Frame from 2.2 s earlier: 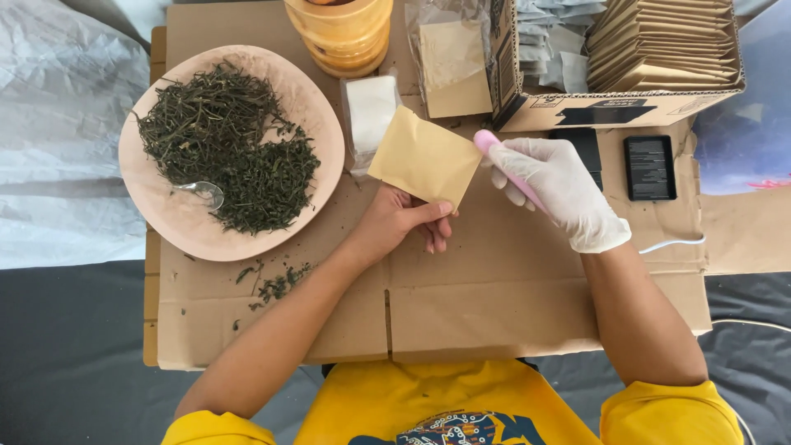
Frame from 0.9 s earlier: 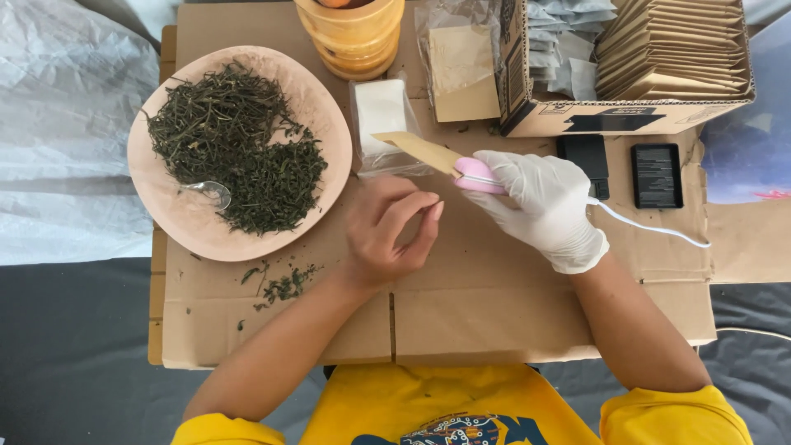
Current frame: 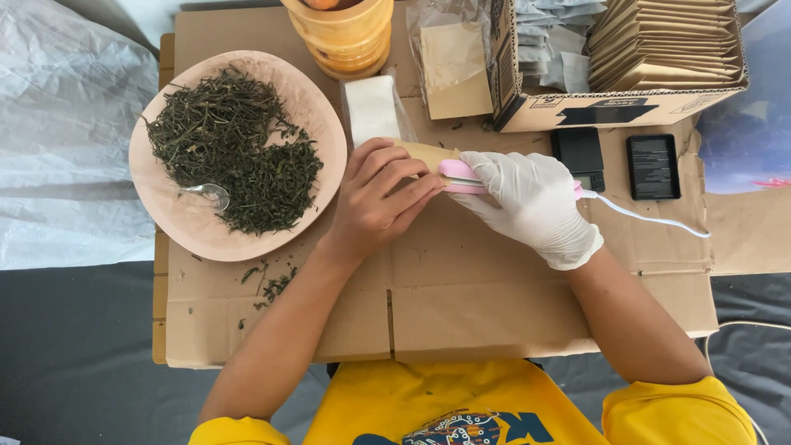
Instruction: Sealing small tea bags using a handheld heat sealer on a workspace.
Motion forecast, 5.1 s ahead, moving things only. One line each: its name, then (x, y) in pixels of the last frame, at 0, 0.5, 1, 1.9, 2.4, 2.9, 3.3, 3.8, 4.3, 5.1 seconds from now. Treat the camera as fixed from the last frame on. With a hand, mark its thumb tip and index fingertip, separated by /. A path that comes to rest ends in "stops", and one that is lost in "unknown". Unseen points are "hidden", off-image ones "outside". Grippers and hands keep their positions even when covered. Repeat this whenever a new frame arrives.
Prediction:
brown paper sachet: (418, 153) (412, 154) (404, 161) (407, 164) (415, 157) (407, 170) (404, 174) (400, 172) (436, 184) (672, 89)
pink handheld heat sealer: (477, 179) (474, 180) (481, 169) (476, 185) (476, 174) (470, 170) (470, 165) (467, 171) (468, 180) (507, 192)
left hand: (442, 183)/(442, 180) (444, 183)/(441, 177) (445, 200)/(440, 193) (448, 189)/(444, 182) (452, 190)/(451, 184) (450, 189)/(447, 194) (443, 195)/(440, 201) (444, 192)/(444, 190) (430, 204)/(439, 197) (613, 81)/(620, 78)
right hand: (458, 198)/(467, 161) (459, 200)/(467, 164) (461, 185)/(472, 157) (452, 202)/(461, 154) (457, 189)/(462, 155) (453, 187)/(458, 153) (453, 182)/(459, 151) (452, 185)/(457, 154) (442, 203)/(449, 150) (618, 115)/(639, 77)

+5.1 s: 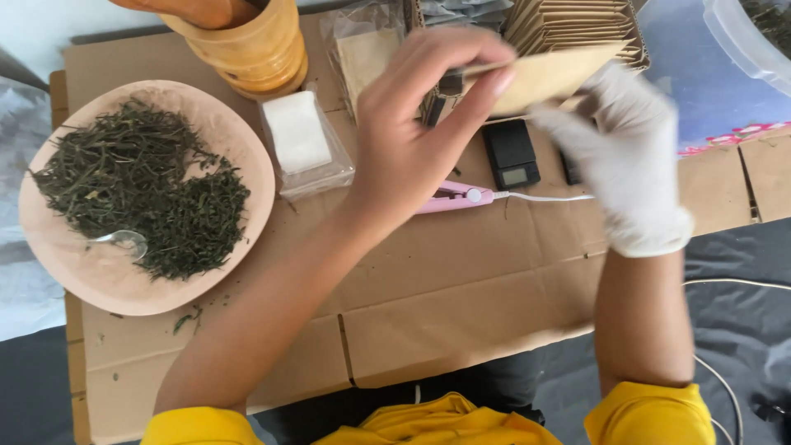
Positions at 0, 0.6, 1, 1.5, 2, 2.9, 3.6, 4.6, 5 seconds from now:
brown paper sachet: (554, 74) (576, 45) (587, 48) (588, 56) (583, 62) (580, 66) hidden hidden hidden
left hand: (497, 73)/(503, 68) (527, 42)/(521, 51) (551, 48)/(549, 51) (526, 66)/(535, 73) (504, 68)/(530, 67) (506, 66)/(532, 80) (548, 71)/(552, 33) (550, 106)/(525, 34) (494, 109)/(487, 109)
right hand: (527, 106)/(539, 67) (598, 60)/(602, 43) (614, 52)/(611, 52) (720, 111)/(647, 69) (716, 105)/(658, 85) (722, 113)/(659, 94) (553, 111)/(566, 33) (532, 132)/(578, 13) (553, 130)/(536, 16)

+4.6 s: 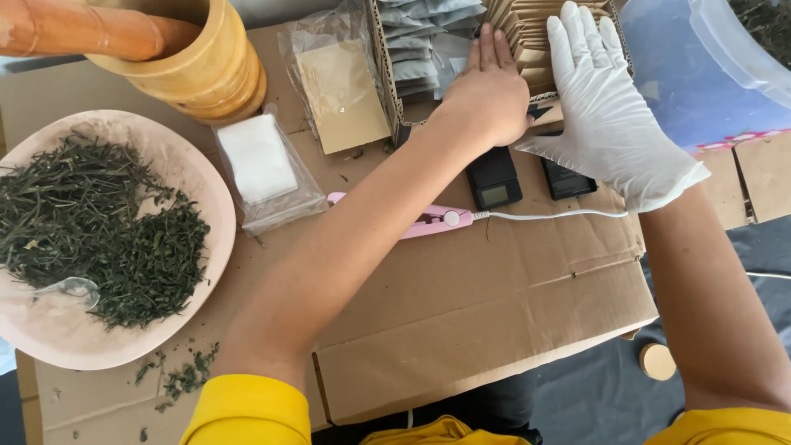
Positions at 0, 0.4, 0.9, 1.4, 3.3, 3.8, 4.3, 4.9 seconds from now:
white filled tea bag: hidden hidden hidden hidden hidden outside outside (363, 227)
left hand: (527, 117)/(497, 41) (468, 122)/(461, 123) (447, 126)/(445, 136) (449, 121)/(444, 117) (393, 87)/(410, 60) (387, 13)/(404, 33) outside (311, 216)/(319, 201)
right hand: (508, 149)/(550, 20) (531, 145)/(504, 26) (506, 121)/(495, 23) (478, 136)/(474, 40) outside outside/(448, 5) unknown

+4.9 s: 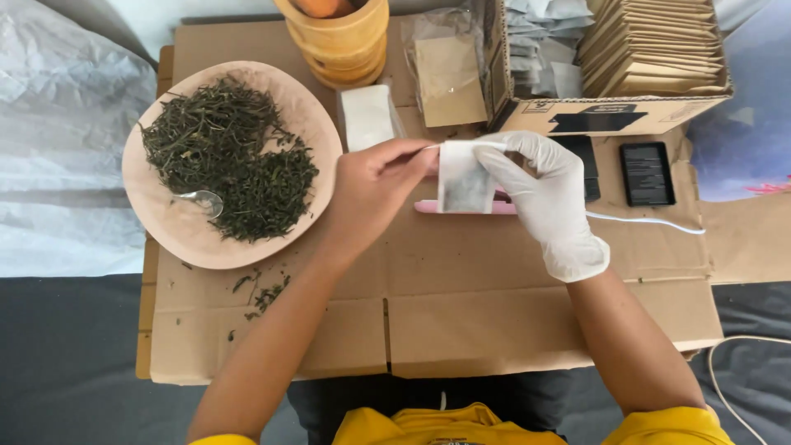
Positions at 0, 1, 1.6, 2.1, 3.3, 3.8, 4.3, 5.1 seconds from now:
pink handheld heat sealer: (499, 205) (477, 189) (483, 199) (481, 204) (486, 184) (479, 203) (469, 199) (486, 204)
white filled tea bag: (467, 178) (409, 177) (433, 211) (433, 216) (440, 206) (437, 217) (434, 222) (440, 219)
left hand: (433, 155)/(438, 146) (386, 167)/(387, 160) (422, 193)/(426, 185) (424, 204)/(412, 172) (447, 205)/(450, 198) (448, 219)/(449, 225) (445, 219)/(442, 230) (446, 215)/(449, 226)
right hand: (471, 154)/(477, 143) (457, 211)/(463, 162) (456, 212)/(461, 196) (449, 217)/(450, 192) (449, 195)/(454, 174) (446, 211)/(451, 186) (432, 212)/(437, 184) (446, 222)/(449, 189)

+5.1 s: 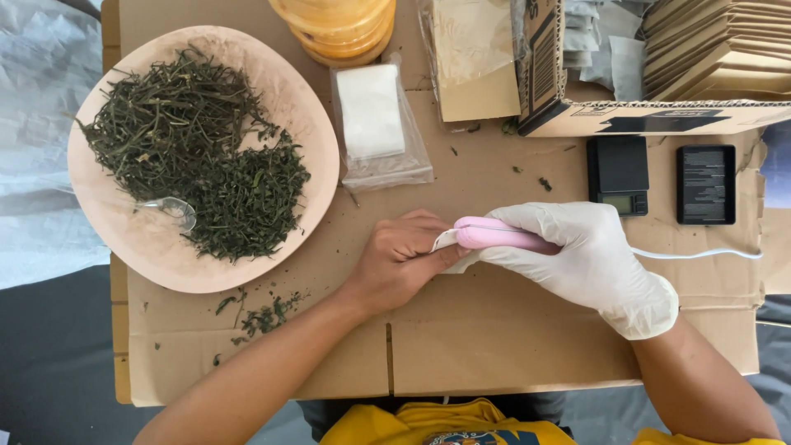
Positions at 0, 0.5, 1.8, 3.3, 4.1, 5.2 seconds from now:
pink handheld heat sealer: (513, 236) (526, 231) (500, 234) (504, 229) (518, 222) (521, 213)
white filled tea bag: (456, 252) (447, 249) (460, 267) (450, 238) (443, 216) (444, 222)
left hand: (463, 245)/(466, 258) (454, 241)/(440, 255) (464, 250)/(439, 275) (446, 232)/(451, 207) (419, 211)/(424, 205) (436, 203)/(442, 196)
right hand: (463, 260)/(470, 219) (498, 252)/(488, 219) (469, 251)/(458, 224) (470, 246)/(466, 214) (486, 236)/(483, 204) (484, 227)/(487, 197)

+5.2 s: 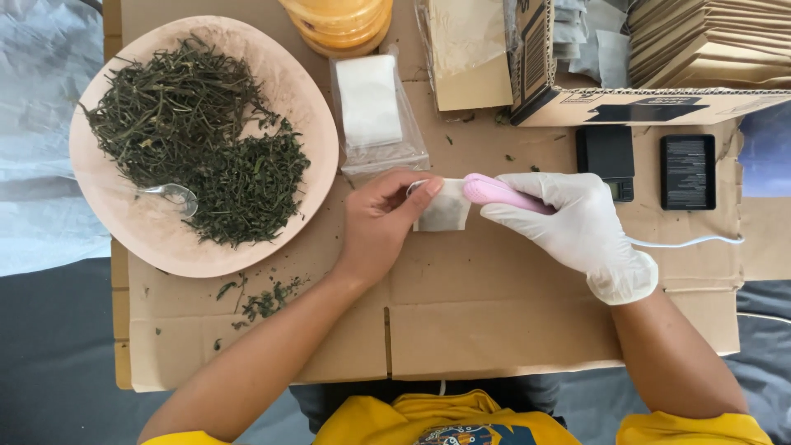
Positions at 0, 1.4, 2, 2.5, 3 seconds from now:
pink handheld heat sealer: (515, 197) (505, 194) (502, 197) (520, 175) (505, 181)
left hand: (435, 186)/(441, 180) (449, 196)/(447, 189) (453, 199)/(458, 195) (442, 187)/(451, 182) (439, 187)/(448, 188)
right hand: (481, 209)/(483, 182) (459, 203)/(476, 172) (458, 207)/(470, 175) (470, 190)/(491, 153) (463, 197)/(488, 151)

